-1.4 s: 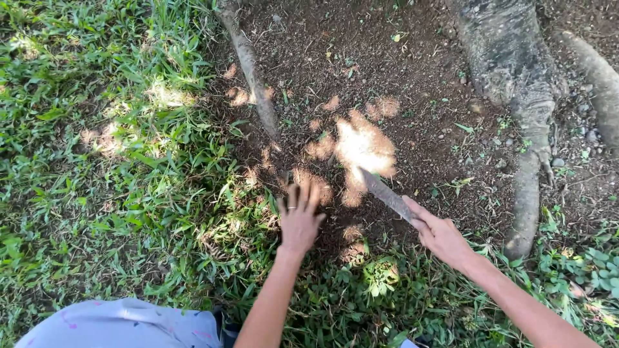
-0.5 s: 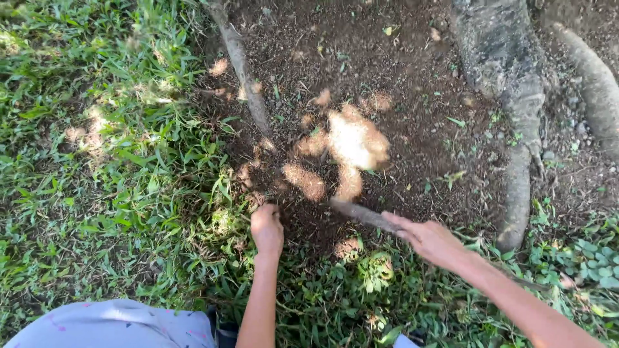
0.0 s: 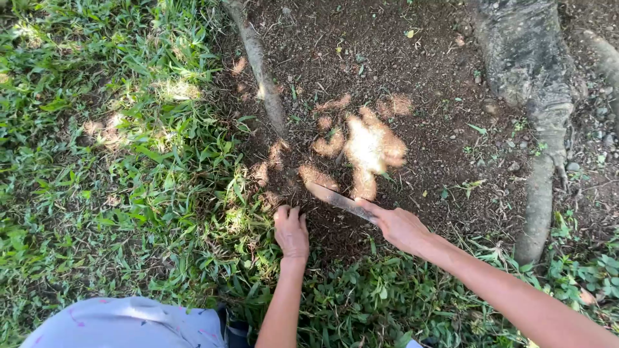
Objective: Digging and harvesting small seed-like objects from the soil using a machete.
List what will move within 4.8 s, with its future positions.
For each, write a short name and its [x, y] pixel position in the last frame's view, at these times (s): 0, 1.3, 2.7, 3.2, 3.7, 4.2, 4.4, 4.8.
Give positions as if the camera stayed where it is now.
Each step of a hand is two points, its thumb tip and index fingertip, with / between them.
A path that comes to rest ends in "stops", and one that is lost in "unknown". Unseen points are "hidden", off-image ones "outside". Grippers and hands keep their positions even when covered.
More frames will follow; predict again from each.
machete: [348, 205] [391, 207] [420, 215] [403, 257] [413, 220] [401, 256] [400, 251] [416, 245]
left hand: [302, 215]/[297, 206] [323, 223]/[325, 216] [359, 251]/[358, 258] [359, 254]/[358, 262] [359, 253]/[359, 259] [360, 257]/[358, 263] [360, 259]/[357, 264] [357, 261]/[358, 256]
right hand: [373, 219]/[359, 202] [413, 236]/[409, 229] [437, 253]/[443, 258] [431, 266]/[439, 274] [430, 256]/[441, 264] [432, 266]/[441, 271] [430, 265]/[440, 273] [446, 258]/[454, 261]

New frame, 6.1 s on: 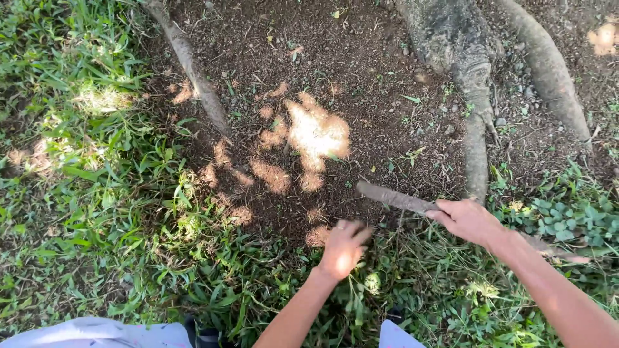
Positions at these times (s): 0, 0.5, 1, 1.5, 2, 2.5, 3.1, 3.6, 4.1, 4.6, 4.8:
machete: [403, 201] [399, 205] [390, 239] [389, 226] [389, 234] [387, 231] [389, 244] [397, 190] [451, 150] [454, 156] [450, 159]
left hand: [358, 244]/[362, 226] [352, 249]/[360, 244] [355, 250]/[362, 246] [347, 264]/[355, 256] [350, 269]/[354, 265] [347, 278]/[352, 270] [346, 276]/[350, 274] [340, 243]/[356, 233] [394, 240]/[404, 216] [405, 178]/[407, 177] [405, 207]/[403, 208]
right hand: [428, 215]/[437, 215] [422, 222]/[433, 228] [415, 233]/[423, 234] [418, 234]/[430, 238] [416, 236]/[424, 232] [415, 238]/[426, 241] [416, 243]/[425, 245] [424, 213]/[435, 218] [467, 179]/[473, 188] [471, 186]/[476, 187] [474, 187]/[478, 187]

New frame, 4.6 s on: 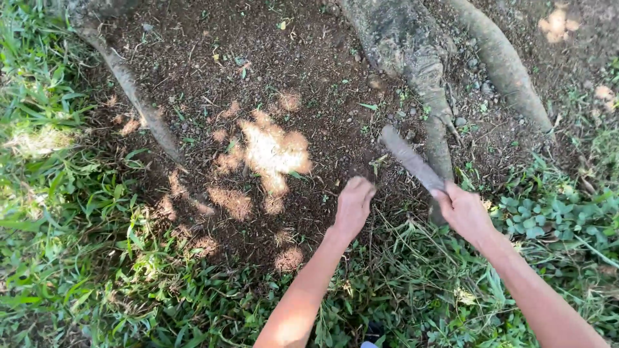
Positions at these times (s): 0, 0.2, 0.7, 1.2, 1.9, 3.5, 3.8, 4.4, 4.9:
machete: [417, 165] [413, 169] [425, 163] [407, 173] [413, 181] [423, 167] [409, 178] [394, 215] [385, 214]
small yellow-green weed: [378, 162] [378, 162] [377, 164] [377, 162] [382, 184] hidden hidden hidden hidden
left hand: [371, 192]/[373, 191] [373, 222]/[371, 222] [373, 164]/[371, 163] [373, 167]/[370, 168] [374, 184]/[370, 183] unknown
right hand: [435, 195]/[441, 195] [438, 196]/[442, 196] [439, 198]/[445, 201] [436, 202]/[439, 208] [443, 207]/[451, 209] [450, 199]/[461, 205] [436, 208]/[446, 214] [426, 238]/[437, 237] [413, 235]/[426, 237]

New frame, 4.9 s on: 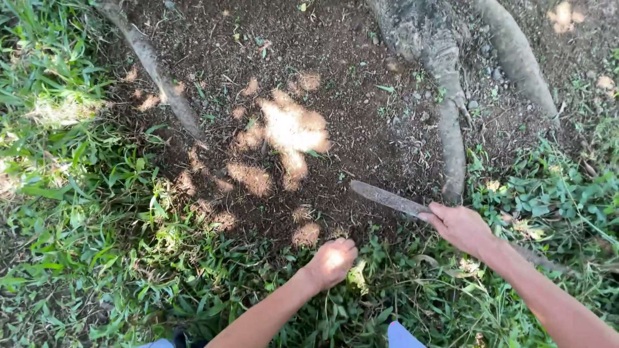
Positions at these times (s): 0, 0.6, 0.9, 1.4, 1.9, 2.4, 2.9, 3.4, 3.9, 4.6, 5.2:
machete: [395, 201] [383, 234] [379, 239] [381, 213] [385, 208] [400, 203] [384, 212] [402, 187] [391, 202] [384, 214] [381, 214]
left hand: [345, 267]/[350, 262] [345, 271]/[349, 266] [345, 271]/[349, 266] [344, 272]/[348, 267] [331, 306]/[331, 300] [364, 224]/[346, 223] [344, 222]/[343, 231] [339, 261]/[336, 264] [349, 239]/[349, 236] [347, 241]/[352, 242] [346, 250]/[353, 245]
right hand: [422, 221]/[435, 224] [411, 238]/[423, 242] [408, 235]/[413, 235] [413, 231]/[422, 238] [414, 228]/[427, 234] [430, 218]/[443, 222] [414, 220]/[425, 223] [423, 213]/[432, 221] [418, 222]/[428, 227] [413, 228]/[426, 231] [410, 230]/[419, 236]

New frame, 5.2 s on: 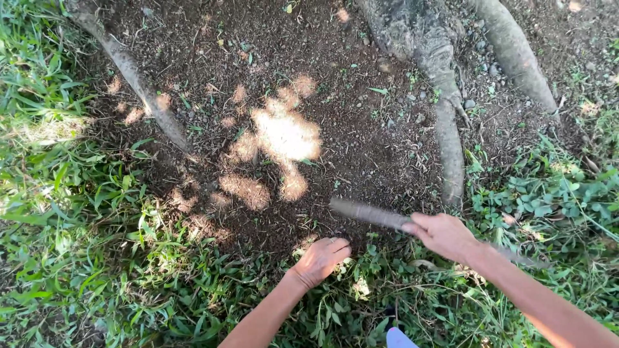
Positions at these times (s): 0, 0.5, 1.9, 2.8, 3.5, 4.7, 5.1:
machete: [375, 216] [373, 233] [384, 191] [389, 206] [366, 201] [382, 225] [381, 239]
left hand: [341, 256]/[347, 251] [336, 256]/[348, 248] [344, 270]/[346, 267] [319, 233]/[332, 226] [328, 237]/[334, 227] [349, 255]/[339, 249] [341, 252]/[339, 255]
right hand: [405, 231]/[415, 237] [404, 229]/[411, 229] [407, 224]/[417, 228] [418, 223]/[431, 223] [393, 214]/[410, 219] [415, 231]/[424, 235] [413, 244]/[423, 247]

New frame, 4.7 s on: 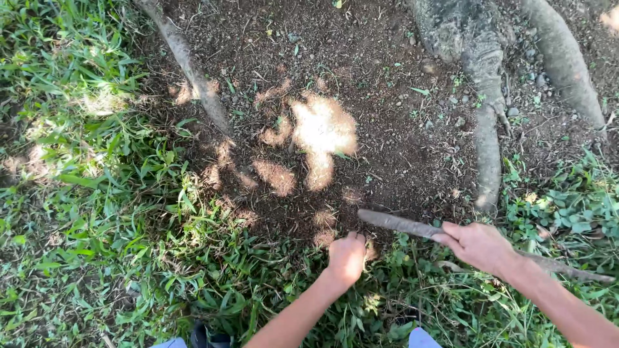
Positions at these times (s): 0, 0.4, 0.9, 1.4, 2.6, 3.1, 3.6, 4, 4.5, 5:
machete: [404, 225] [401, 240] [410, 206] [404, 196] [369, 210] [384, 206] [375, 213] [404, 188] [381, 214] [390, 200]
left hand: [368, 252]/[358, 245] [361, 248]/[358, 251] [357, 250]/[352, 254] [327, 294]/[334, 293] [324, 284]/[326, 282] [335, 220]/[338, 212] [329, 267]/[335, 269] [353, 219]/[357, 208] [342, 194]/[342, 195] [334, 216]/[335, 209]
right hand: [438, 235]/[446, 240] [435, 247]/[444, 251] [435, 238]/[443, 246] [428, 228]/[436, 236] [397, 238]/[402, 245] [419, 221]/[430, 220] [401, 231]/[409, 234] [427, 216]/[433, 221] [414, 220]/[418, 224] [415, 221]/[425, 226]

